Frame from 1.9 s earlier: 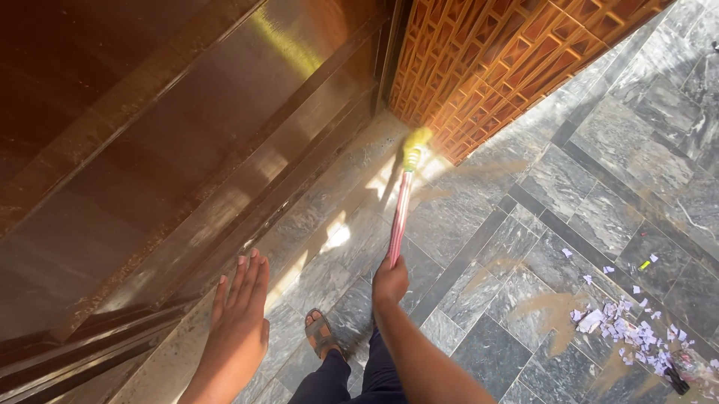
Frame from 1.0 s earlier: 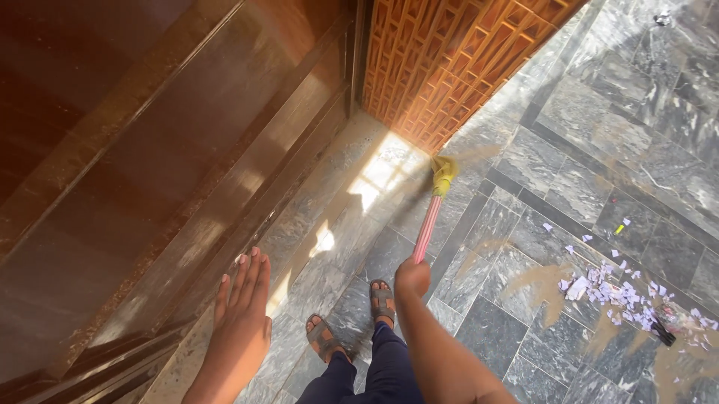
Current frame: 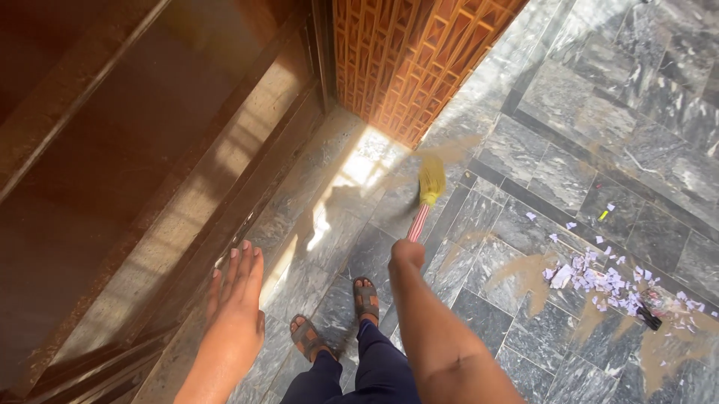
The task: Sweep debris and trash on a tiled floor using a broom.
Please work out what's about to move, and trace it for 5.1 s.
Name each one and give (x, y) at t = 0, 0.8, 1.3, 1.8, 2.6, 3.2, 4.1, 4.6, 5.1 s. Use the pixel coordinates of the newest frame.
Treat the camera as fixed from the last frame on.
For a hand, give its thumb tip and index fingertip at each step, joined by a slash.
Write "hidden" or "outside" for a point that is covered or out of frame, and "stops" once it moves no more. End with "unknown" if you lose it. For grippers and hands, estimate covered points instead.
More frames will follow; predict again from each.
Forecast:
broom with red striped handle and yellow bristles: (424, 210) (328, 216) (256, 294) outside (270, 302) outside (277, 259) (311, 213) (345, 147)
left hand: (255, 313)/(258, 246) (237, 370)/(223, 305) outside outside outside outside outside outside outside
right hand: (408, 242)/(408, 248) (364, 272)/(370, 271) (324, 299)/(341, 307) (263, 393)/(249, 388) (339, 317)/(340, 306) (291, 370)/(266, 371) (313, 241)/(313, 238) (349, 203)/(350, 201) (357, 179)/(358, 174)

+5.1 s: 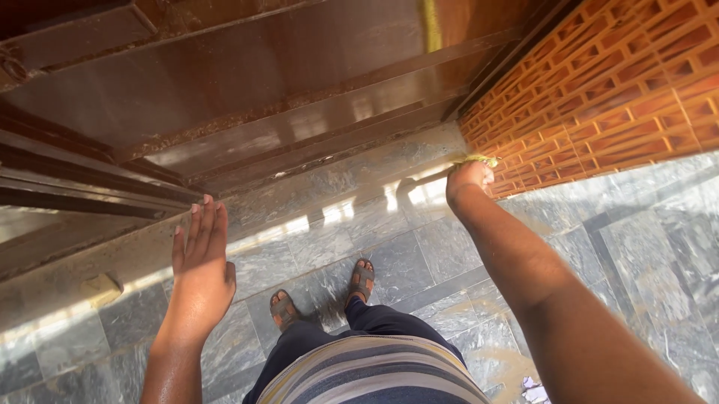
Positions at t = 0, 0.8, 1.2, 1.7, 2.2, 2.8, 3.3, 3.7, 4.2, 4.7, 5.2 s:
broom with red striped handle and yellow bristles: (476, 159) (281, 273) (345, 221) (369, 217) (301, 268) (437, 205) (327, 270) (410, 232) (376, 235) (340, 263) (407, 225)
left hand: (222, 263)/(217, 207) (135, 318)/(127, 259) (98, 334)/(95, 275) (124, 310)/(116, 252) (133, 309)/(131, 251) (233, 281)/(236, 222) (275, 284)/(292, 228) (250, 295)/(262, 237) (227, 290)/(240, 234) (158, 318)/(175, 263) (163, 289)/(179, 239)
right hand: (466, 190)/(467, 187) (343, 248)/(346, 246) (360, 244)/(358, 238) (409, 230)/(410, 222) (364, 281)/(370, 284) (445, 263)/(448, 256) (394, 295)/(391, 289) (426, 269)/(430, 266) (411, 296)/(411, 284) (370, 300)/(379, 297) (394, 287)/(395, 285)

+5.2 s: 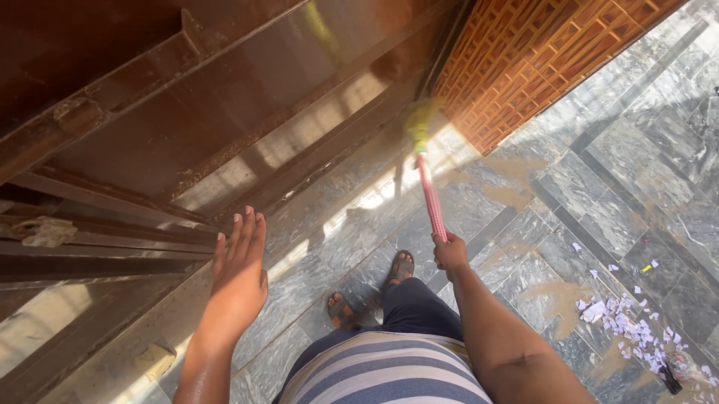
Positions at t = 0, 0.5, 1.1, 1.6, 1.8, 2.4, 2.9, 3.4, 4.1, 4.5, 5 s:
broom with red striped handle and yellow bristles: (426, 176) (364, 234) (465, 139) (434, 171) (468, 163) (437, 142) (452, 128) (451, 146) (416, 116) (474, 159) (435, 121)
left hand: (255, 267)/(257, 216) (283, 224)/(292, 169) (338, 166)/(351, 118) (358, 154)/(375, 106) (359, 145)/(378, 100) (378, 98)/(409, 69) (391, 77)/(425, 50) (361, 88)/(396, 63) (372, 86)/(408, 60) (368, 85)/(403, 59) (374, 78)/(410, 52)
right hand: (435, 233)/(434, 234) (421, 248)/(426, 247) (476, 191)/(482, 194) (453, 204)/(455, 206) (465, 205)/(467, 210) (438, 177)/(440, 177) (426, 168)/(432, 171) (433, 173)/(433, 176) (413, 163)/(416, 162) (457, 183)/(456, 187) (418, 166)/(423, 166)

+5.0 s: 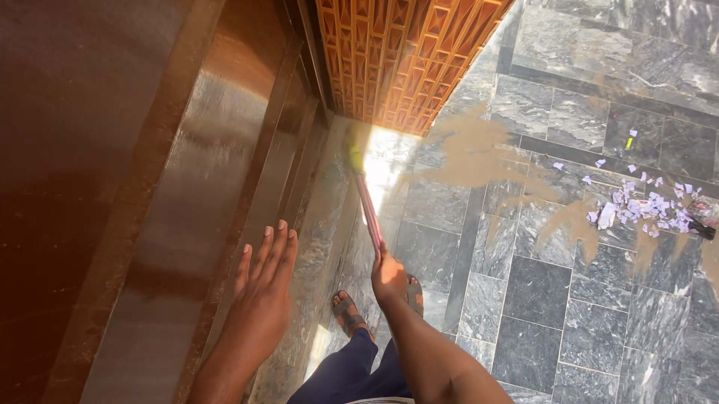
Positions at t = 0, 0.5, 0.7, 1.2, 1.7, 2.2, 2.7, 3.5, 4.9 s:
broom with red striped handle and yellow bristles: (364, 192) (413, 181) (419, 194) (345, 190) (455, 183) (450, 203) (399, 150) (425, 121) (392, 186)
left hand: (272, 286)/(291, 228) (269, 291)/(288, 236) (280, 278)/(301, 221) (271, 303)/(292, 249) (267, 292)/(289, 236) (283, 264)/(302, 210) (318, 243)/(327, 187) (380, 228)/(375, 169) (319, 264)/(330, 209)
right hand: (379, 253)/(382, 244) (403, 216)/(406, 216) (408, 242)/(411, 241) (367, 224)/(367, 226) (463, 225)/(465, 226) (499, 291)/(501, 272) (455, 181)/(448, 171) (463, 147)/(464, 147) (445, 213)/(444, 207)

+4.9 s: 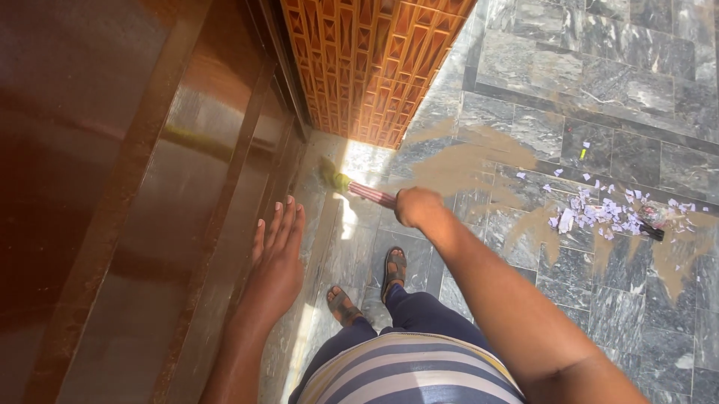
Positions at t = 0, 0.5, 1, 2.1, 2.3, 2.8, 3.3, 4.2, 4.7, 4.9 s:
broom with red striped handle and yellow bristles: (361, 190) (421, 223) (403, 209) (481, 182) (445, 206) (381, 323) (458, 228) (465, 314) (524, 235) (492, 272)
left hand: (290, 255)/(298, 206) (259, 282)/(270, 227) (283, 273)/(294, 220) (364, 306)/(352, 250) (361, 326)/(349, 270) (350, 387)/(332, 332) outside/(331, 396) outside outside/(515, 372) outside/(536, 360)
right hand: (408, 212)/(407, 207) (446, 262)/(445, 259) (443, 261)/(448, 250) (500, 242)/(506, 237) (490, 262)/(499, 261) (440, 304)/(432, 296) (487, 262)/(492, 261) (533, 335)/(522, 328) (567, 289)/(564, 273) (561, 320)/(546, 301)

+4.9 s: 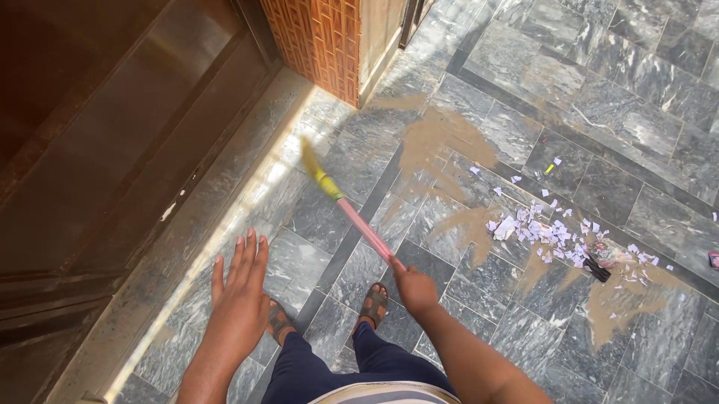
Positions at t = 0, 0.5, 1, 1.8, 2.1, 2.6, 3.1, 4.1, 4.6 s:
broom with red striped handle and yellow bristles: (348, 210) (386, 192) (403, 160) (422, 132) (448, 127) (333, 254) (468, 191) (478, 210) (535, 195)
left hand: (255, 297)/(261, 235) (259, 326)/(262, 265) (273, 265)/(278, 204) (255, 184)/(270, 130) (272, 177)/(287, 122) (303, 252)/(299, 195) (344, 315)/(334, 253) (375, 203)/(389, 140) (437, 88)/(486, 53)
right hand: (399, 276)/(392, 255) (422, 225)/(421, 223) (420, 222)/(429, 208) (424, 169)/(428, 166) (446, 192)/(455, 184) (401, 272)/(385, 261) (507, 224)/(506, 220) (524, 241)/(524, 248) (484, 284)/(490, 297)

